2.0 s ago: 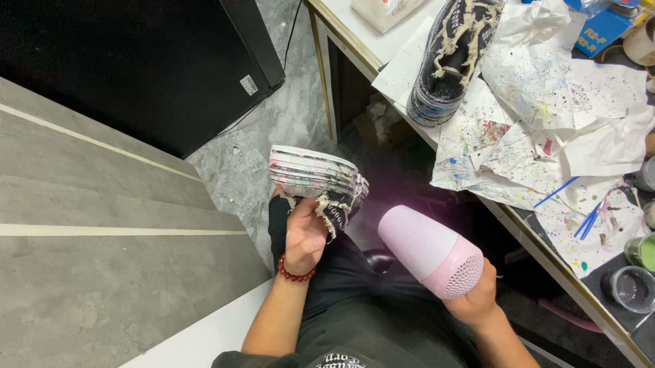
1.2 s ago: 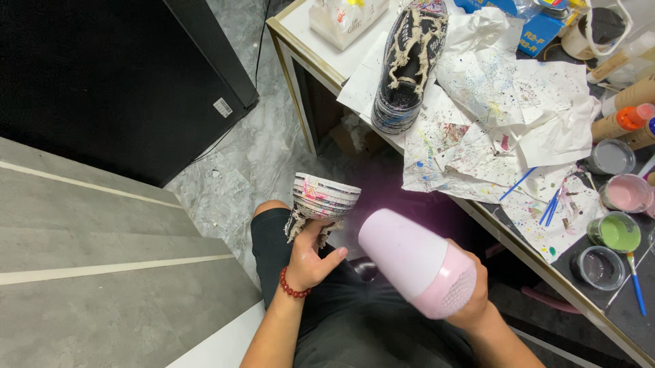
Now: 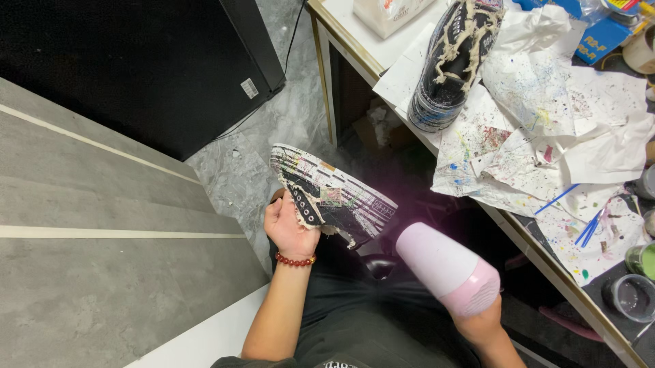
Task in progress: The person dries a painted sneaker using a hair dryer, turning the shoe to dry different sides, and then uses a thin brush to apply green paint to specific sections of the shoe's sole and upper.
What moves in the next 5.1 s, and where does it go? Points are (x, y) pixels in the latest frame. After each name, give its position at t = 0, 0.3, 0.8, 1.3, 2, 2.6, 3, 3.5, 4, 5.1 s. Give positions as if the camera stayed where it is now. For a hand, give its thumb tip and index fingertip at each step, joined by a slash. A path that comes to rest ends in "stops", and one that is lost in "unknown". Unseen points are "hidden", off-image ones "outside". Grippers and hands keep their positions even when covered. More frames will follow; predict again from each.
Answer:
paint-splattered black sneaker: (332, 198) (332, 197) (320, 183) (348, 181) (357, 189) (369, 185) (367, 181) (362, 187) (345, 182) (347, 188)
pink hair dryer: (448, 268) (455, 263) (447, 258) (473, 270) (480, 266) (497, 252) (449, 259) (438, 263) (440, 251) (436, 258)
left hand: (275, 199)/(298, 174) (273, 199)/(300, 172) (304, 211)/(318, 170) (378, 236)/(367, 200) (386, 239)/(379, 214) (383, 234)/(380, 205) (380, 236)/(374, 198) (347, 212)/(359, 173) (300, 198)/(315, 160) (347, 217)/(340, 185)
right hand: (443, 290)/(451, 260) (441, 284)/(445, 260) (443, 283)/(442, 262) (460, 289)/(472, 258) (471, 287)/(489, 256) (486, 272)/(496, 249) (453, 279)/(457, 254) (447, 285)/(445, 262) (444, 273)/(447, 257) (450, 279)/(449, 258)

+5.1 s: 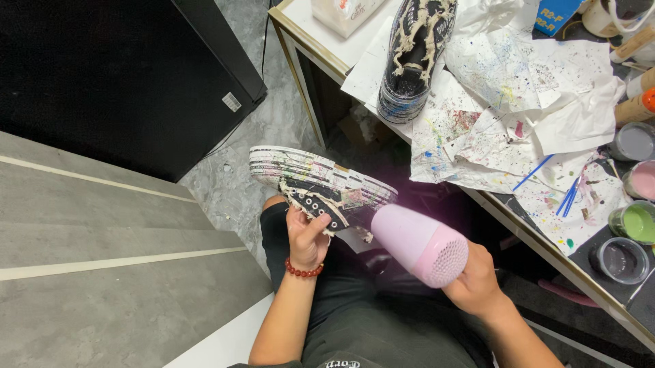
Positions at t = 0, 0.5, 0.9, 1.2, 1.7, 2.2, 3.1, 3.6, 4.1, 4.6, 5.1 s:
paint-splattered black sneaker: (323, 188) (334, 190) (333, 191) (337, 192) (347, 180) (364, 189) (372, 214) (360, 209) (362, 211) (354, 207) (368, 194)
pink hair dryer: (420, 244) (412, 253) (431, 255) (426, 256) (447, 244) (458, 204) (490, 246) (458, 258) (457, 261) (453, 243) (465, 253)
left hand: (327, 216)/(317, 185) (339, 226)/(334, 196) (334, 229)/(336, 190) (334, 233)/(336, 184) (353, 217)/(354, 211) (362, 223)/(367, 218) (355, 228)/(354, 227) (343, 229)/(340, 225) (346, 228)/(343, 228) (343, 222)/(338, 223) (353, 201)/(358, 195)
right hand: (436, 263)/(432, 242) (430, 271)/(426, 253) (442, 271)/(441, 247) (433, 278)/(435, 255) (451, 267)/(457, 240) (472, 230)/(477, 220) (494, 274)/(497, 255) (466, 285)/(464, 270) (471, 288)/(471, 274) (467, 267)/(468, 257) (464, 272)/(470, 256)

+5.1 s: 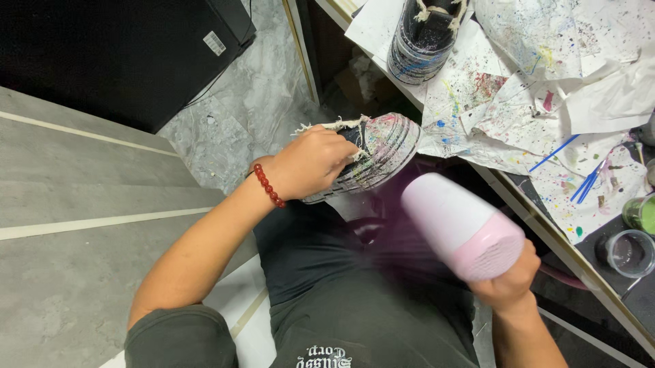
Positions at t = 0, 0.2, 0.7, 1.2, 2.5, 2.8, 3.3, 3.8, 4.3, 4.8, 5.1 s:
paint-splattered black sneaker: (364, 155) (362, 160) (363, 167) (352, 142) (348, 148) (344, 147) (328, 140) (328, 132) (333, 138) (327, 131) (333, 142)
pink hair dryer: (463, 227) (425, 254) (458, 222) (456, 211) (441, 212) (421, 217) (431, 230) (394, 244) (440, 211) (493, 235) (482, 233)
left hand: (348, 162)/(354, 157) (354, 160)/(357, 154) (353, 161)/(358, 161) (334, 151)/(349, 137) (306, 159)/(339, 129) (289, 161)/(331, 121) (256, 154)/(295, 109) (271, 160)/(304, 111) (317, 180)/(339, 146) (354, 192)/(353, 172) (359, 200)/(357, 181)
right hand: (458, 246)/(467, 231) (437, 263)/(448, 243) (449, 245)/(464, 223) (457, 231)/(458, 219) (432, 234)/(439, 216) (430, 239)/(434, 218) (424, 250)/(432, 226) (400, 256)/(405, 233) (430, 226)/(435, 204) (466, 238)/(474, 220) (467, 228)/(472, 214)

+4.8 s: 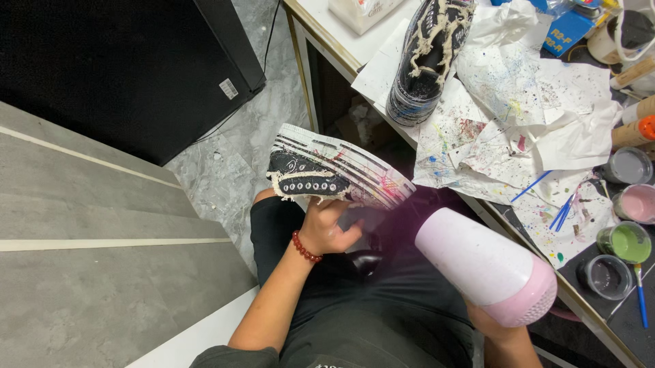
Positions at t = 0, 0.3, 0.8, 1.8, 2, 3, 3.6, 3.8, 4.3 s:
paint-splattered black sneaker: (336, 170) (341, 179) (344, 175) (327, 185) (326, 181) (333, 188) (335, 178) (341, 177) (352, 190)
pink hair dryer: (486, 267) (477, 265) (463, 213) hidden hidden (437, 283) (447, 281) (450, 280) (440, 233)
left hand: (359, 225)/(358, 206) (363, 232)/(362, 213) (320, 208)/(338, 181) (287, 198)/(299, 170) (288, 198)/(299, 167) (294, 192)/(311, 171) (301, 200)/(322, 180) (319, 203)/(332, 171) (352, 218)/(358, 186)
right hand: (462, 270)/(468, 253) (462, 260)/(467, 247) (436, 232)/(433, 217) unknown

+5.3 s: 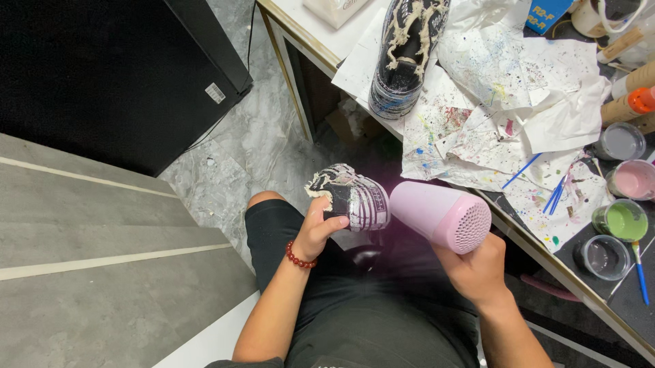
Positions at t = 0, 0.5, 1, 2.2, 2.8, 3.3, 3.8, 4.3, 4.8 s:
paint-splattered black sneaker: (350, 198) (351, 204) (350, 206) (344, 207) (335, 198) (355, 190) (374, 194) (370, 192) (364, 196)
pink hair dryer: (440, 217) (449, 228) (449, 230) (466, 249) (443, 238) (417, 239) (432, 253) (437, 262) (439, 247)
left hand: (344, 220)/(355, 198) (343, 228)/(356, 207) (335, 224)/(353, 205) (336, 223)/(350, 207) (322, 229)/(333, 200) (330, 221)/(344, 179) (351, 230)/(364, 193) (342, 231)/(358, 185) (317, 213)/(342, 173)
right hand: (436, 238)/(441, 221) (449, 247)/(450, 228) (445, 250)/(448, 230) (453, 260)/(457, 238) (443, 258)/(454, 228) (422, 256)/(432, 232) (435, 273)/(447, 255) (434, 276)/(442, 259) (430, 267)/(435, 251)

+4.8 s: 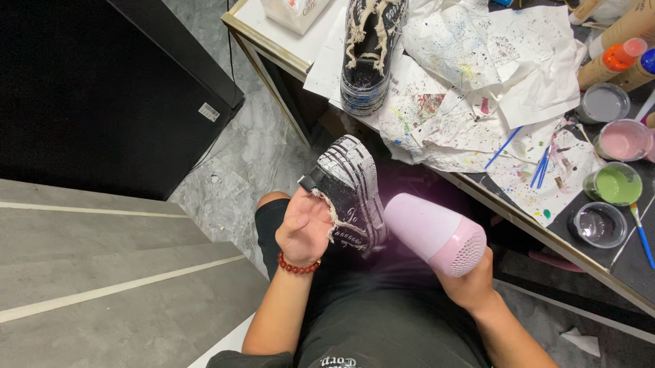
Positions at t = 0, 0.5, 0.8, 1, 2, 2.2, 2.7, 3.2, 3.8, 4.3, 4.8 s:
paint-splattered black sneaker: (348, 194) (348, 193) (341, 192) (343, 192) (355, 191) (357, 183) (335, 179) (295, 143) (319, 173) (340, 181) (328, 173)
pink hair dryer: (435, 234) (420, 241) (422, 249) (423, 269) (390, 292) (389, 281) (418, 293) (434, 271) (422, 262) (412, 225) (426, 249)
left hand: (302, 218)/(324, 174) (292, 217)/(321, 171) (313, 215)/(314, 176) (318, 218)/(317, 175) (319, 243)/(328, 189) (324, 252)/(334, 190) (336, 214)/(316, 174) (306, 180)/(290, 166) (315, 193)/(300, 166) (343, 207)/(333, 182) (333, 204)/(315, 179)
right hand: (429, 255)/(431, 239) (421, 261)/(423, 248) (421, 272)/(426, 249) (405, 272)/(413, 249) (397, 256)/(372, 240) (381, 264)/(376, 238) (416, 262)/(403, 252) (446, 247)/(421, 243) (422, 240)/(399, 231) (384, 247)/(372, 224) (398, 272)/(393, 255)

